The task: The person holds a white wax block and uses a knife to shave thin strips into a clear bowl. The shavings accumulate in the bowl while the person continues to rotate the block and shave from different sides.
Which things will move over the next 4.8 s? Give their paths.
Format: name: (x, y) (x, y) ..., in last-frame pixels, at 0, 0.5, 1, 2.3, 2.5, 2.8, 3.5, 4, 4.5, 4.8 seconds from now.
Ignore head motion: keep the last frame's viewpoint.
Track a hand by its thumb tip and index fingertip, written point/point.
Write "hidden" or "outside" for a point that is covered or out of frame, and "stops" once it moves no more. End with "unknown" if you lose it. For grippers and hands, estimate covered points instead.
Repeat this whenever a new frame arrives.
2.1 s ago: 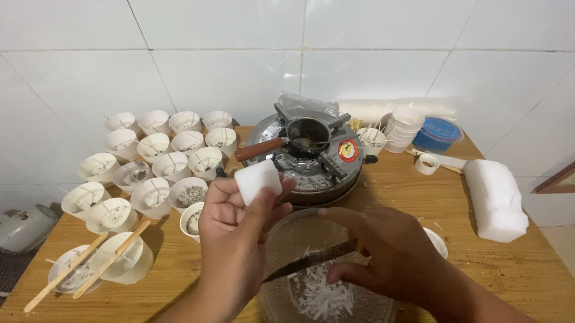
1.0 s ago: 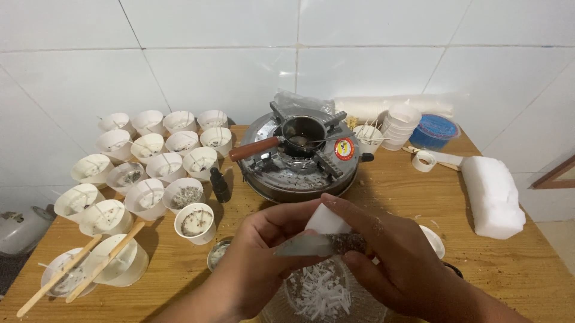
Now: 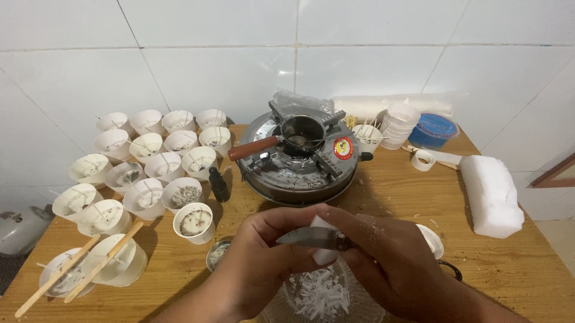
knife with yellow handle: (331, 240) (321, 251) (322, 246) (324, 242) (331, 240) (319, 262) (317, 263) (327, 239) (313, 268) (323, 253)
left hand: (329, 258)/(332, 214) (311, 232)/(322, 211) (324, 260)/(326, 214) (318, 239)/(326, 205) (325, 256)/(331, 210) (309, 233)/(327, 209) (311, 232)/(328, 213) (324, 257)/(326, 216) (316, 237)/(324, 208) (319, 236)/(331, 216)
right hand: (349, 248)/(324, 209) (337, 260)/(327, 207) (342, 256)/(327, 209) (342, 251)/(326, 204) (348, 249)/(325, 208) (335, 269)/(327, 209) (333, 271)/(323, 207) (345, 250)/(324, 212) (334, 277)/(328, 207) (342, 263)/(326, 214)

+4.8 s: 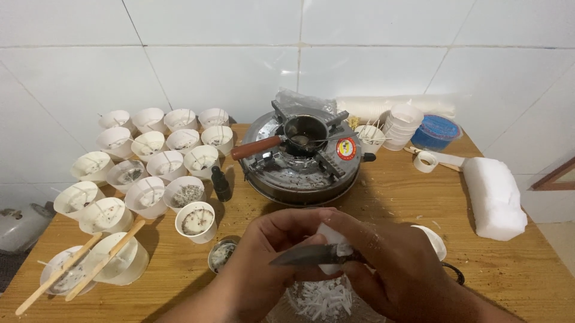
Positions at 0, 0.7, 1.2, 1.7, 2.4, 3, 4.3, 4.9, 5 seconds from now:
small white wax block: (332, 246) (335, 256) (264, 182) (247, 183) (288, 191) (333, 223) (335, 248) (334, 237) (334, 237)
knife with yellow handle: (328, 254) (333, 249) (328, 265) (324, 258) (338, 256) (329, 250) (338, 249) (329, 267) (329, 267)
left hand: (324, 237)/(336, 217) (330, 266)/(330, 231) (262, 196)/(256, 166) (250, 192)/(233, 185) (292, 208)/(290, 179) (321, 254)/(319, 221) (333, 264)/(335, 219) (323, 244)/(325, 215) (323, 243)/(327, 215)
right hand: (347, 264)/(331, 215) (355, 255)/(328, 219) (344, 273)/(324, 212) (326, 285)/(323, 230) (345, 265)/(337, 204) (351, 261)/(344, 195) (359, 258)/(336, 219) (345, 272)/(333, 214) (345, 272)/(336, 215)

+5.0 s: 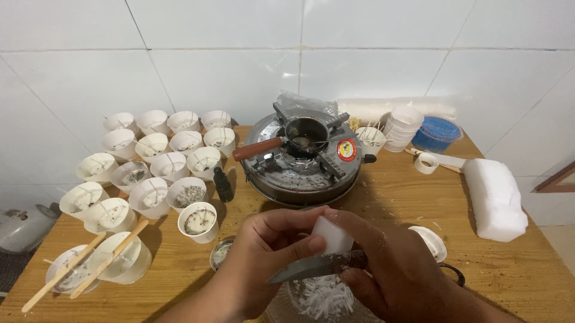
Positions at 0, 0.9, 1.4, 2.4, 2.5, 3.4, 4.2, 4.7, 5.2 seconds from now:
small white wax block: (332, 236) (329, 232) (331, 237) (330, 239) (330, 238) (312, 218) (245, 178) (249, 178) (267, 199)
left hand: (321, 241)/(325, 214) (318, 235)/(324, 212) (320, 240)/(326, 214) (319, 237)/(326, 216) (319, 239)/(327, 216) (300, 216)/(307, 192) (254, 192)/(242, 171) (256, 192)/(246, 162) (279, 207)/(253, 187)
right hand: (343, 270)/(334, 214) (340, 266)/(325, 208) (345, 266)/(333, 214) (341, 270)/(333, 214) (342, 269)/(333, 215) (339, 272)/(340, 206) (317, 272)/(324, 232) (314, 271)/(323, 226) (323, 279)/(328, 223)

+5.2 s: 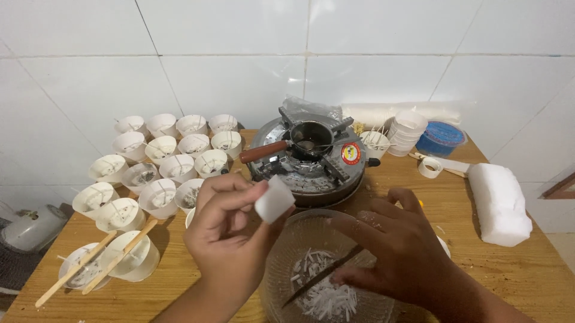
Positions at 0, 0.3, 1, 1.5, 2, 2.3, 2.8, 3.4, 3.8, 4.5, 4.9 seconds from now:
small white wax block: (274, 199) (288, 202) (295, 202) (297, 209) (300, 220) (308, 232) (336, 236) (328, 226) (315, 214) (316, 214) (311, 209)
knife with yellow handle: (332, 268) (338, 273) (353, 276) (340, 261) (360, 214) (351, 248) (377, 248) (361, 253) (372, 225) (358, 245) (334, 268)
left hand: (285, 207)/(262, 188) (289, 208)/(277, 191) (301, 214)/(293, 194) (298, 216)/(299, 193) (309, 229)/(307, 229) (315, 244)/(308, 243) (319, 250)/(319, 201) (322, 237)/(316, 202) (309, 225)/(306, 185) (303, 222)/(306, 186) (296, 209)/(307, 185)
right hand: (328, 279)/(332, 224) (348, 291)/(332, 223) (366, 303)/(334, 226) (342, 313)/(322, 219) (347, 237)/(332, 192) (312, 262)/(315, 222) (334, 261)/(335, 221) (331, 246)/(337, 210) (394, 234)/(357, 176) (374, 265)/(348, 194) (355, 271)/(346, 199)

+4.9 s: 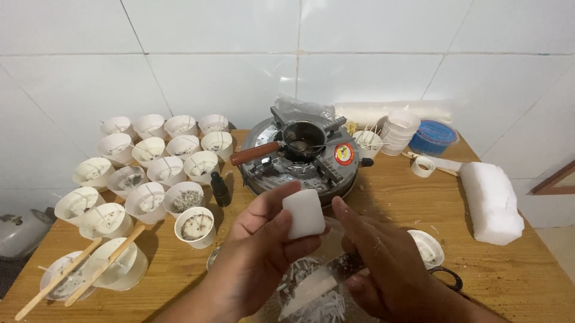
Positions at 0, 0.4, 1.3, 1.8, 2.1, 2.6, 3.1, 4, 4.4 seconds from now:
small white wax block: (304, 214) (314, 234) (316, 240) (315, 243) (314, 244) (308, 237) (248, 217) (251, 203) (252, 199)
knife with yellow handle: (328, 276) (322, 271) (321, 275) (318, 281) (317, 281) (314, 277) (310, 289) (308, 287) (307, 285)
left hand: (288, 215)/(299, 188) (297, 232)/(312, 203) (303, 232)/(313, 216) (302, 233)/(308, 218) (303, 236)/(309, 219) (297, 225)/(302, 213) (238, 214)/(250, 190) (247, 209)/(250, 175) (228, 191)/(250, 171)
right hand: (350, 280)/(340, 204) (341, 275)/(348, 202) (336, 280)/(333, 217) (332, 283)/(333, 220) (333, 283)/(334, 223) (334, 281)/(329, 211) (317, 291)/(311, 239) (318, 289)/(314, 237) (317, 287)/(313, 238)

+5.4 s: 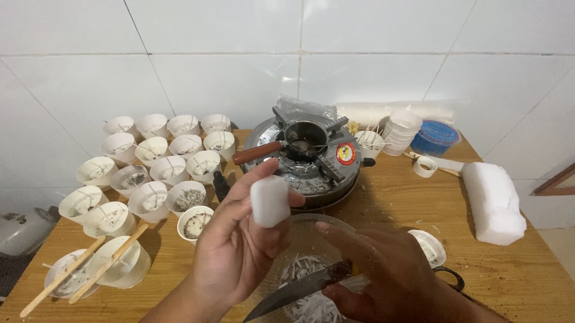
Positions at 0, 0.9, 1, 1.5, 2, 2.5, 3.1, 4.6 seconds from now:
small white wax block: (270, 201) (305, 228) (304, 224) (312, 221) (311, 209) (316, 216) (318, 229) (315, 234)
knife with yellow handle: (313, 283) (317, 272) (316, 265) (321, 260) (316, 254) (316, 245) (314, 257) (311, 260)
left hand: (251, 196)/(273, 164) (319, 247)/(309, 216) (318, 248)/(314, 209) (296, 226)/(310, 186) (301, 215)/(320, 185) (302, 214)/(322, 194) (305, 227)/(323, 208) (307, 223)/(316, 220)
right hand: (323, 287)/(323, 226) (337, 277)/(331, 220) (335, 270)/(330, 217) (337, 268)/(333, 208) (334, 263)/(331, 200) (335, 251)/(332, 191) (335, 263)/(324, 205) (328, 266)/(317, 213)

